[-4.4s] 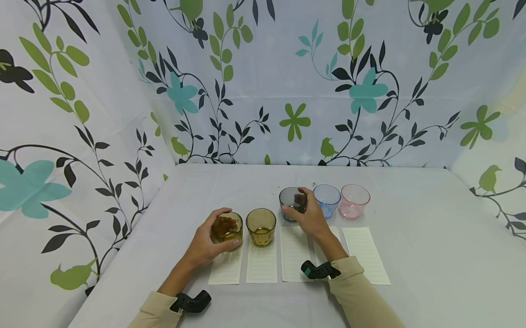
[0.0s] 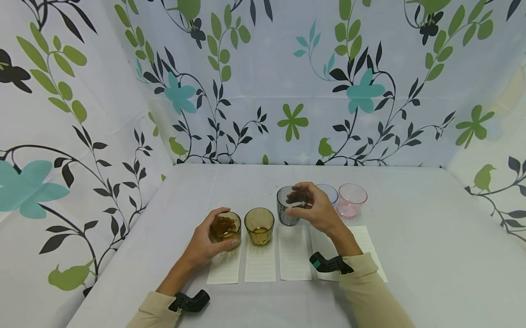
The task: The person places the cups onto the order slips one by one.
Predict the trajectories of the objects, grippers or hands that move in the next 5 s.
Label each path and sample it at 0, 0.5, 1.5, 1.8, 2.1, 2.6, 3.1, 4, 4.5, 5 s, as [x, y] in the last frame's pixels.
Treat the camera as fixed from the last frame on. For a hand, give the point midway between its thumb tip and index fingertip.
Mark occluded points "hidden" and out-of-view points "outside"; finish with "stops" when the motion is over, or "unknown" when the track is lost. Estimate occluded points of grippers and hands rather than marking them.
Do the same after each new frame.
gray glass cup: [290, 205] [291, 207] [290, 214] [290, 216] [290, 216] [291, 219] [291, 220] stops
right hand: [286, 199] [285, 201] [284, 208] [284, 210] [285, 211] [285, 214] [285, 216] [285, 219] stops

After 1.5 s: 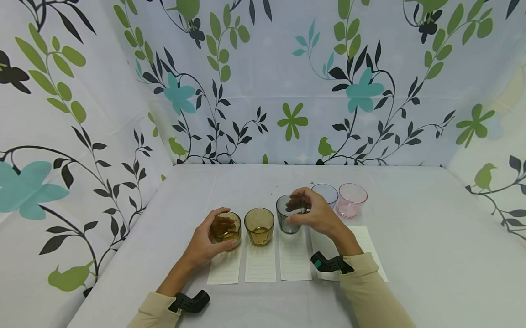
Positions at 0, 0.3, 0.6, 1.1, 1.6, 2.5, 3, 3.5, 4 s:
gray glass cup: [290, 213] [290, 215] [290, 216] [291, 219] [291, 220] stops
right hand: [284, 208] [284, 210] [284, 211] [284, 214] [285, 215] [285, 218] [285, 220] [284, 221] [282, 217]

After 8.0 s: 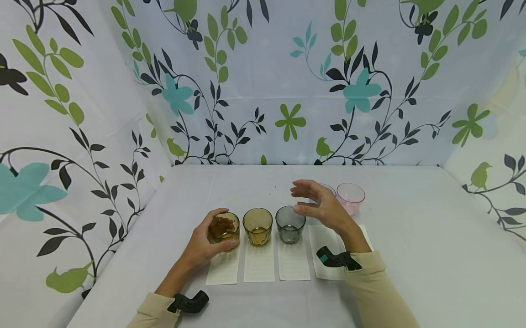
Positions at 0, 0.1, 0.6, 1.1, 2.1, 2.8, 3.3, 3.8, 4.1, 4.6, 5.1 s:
right hand: [289, 196] [290, 195] [290, 194] [291, 193] [295, 190] [297, 188] [300, 187] [305, 186] [308, 185] [311, 185] [313, 184]

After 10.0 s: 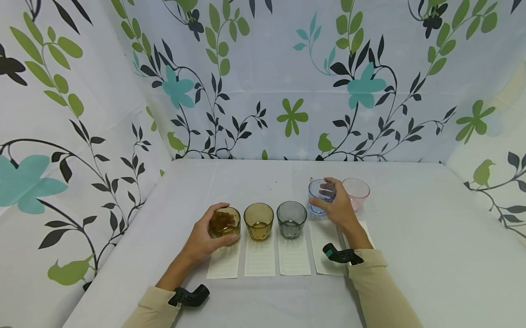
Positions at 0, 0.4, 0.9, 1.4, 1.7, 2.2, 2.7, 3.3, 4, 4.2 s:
blue glass cup: [321, 196] [322, 194] [324, 191] [328, 187] [330, 187] [329, 190] [330, 197] [328, 204] [327, 209] [327, 211]
right hand: [312, 188] [312, 186] [314, 184] [319, 180] [321, 180] [320, 184] [321, 191] [318, 199] [317, 204] [317, 207]

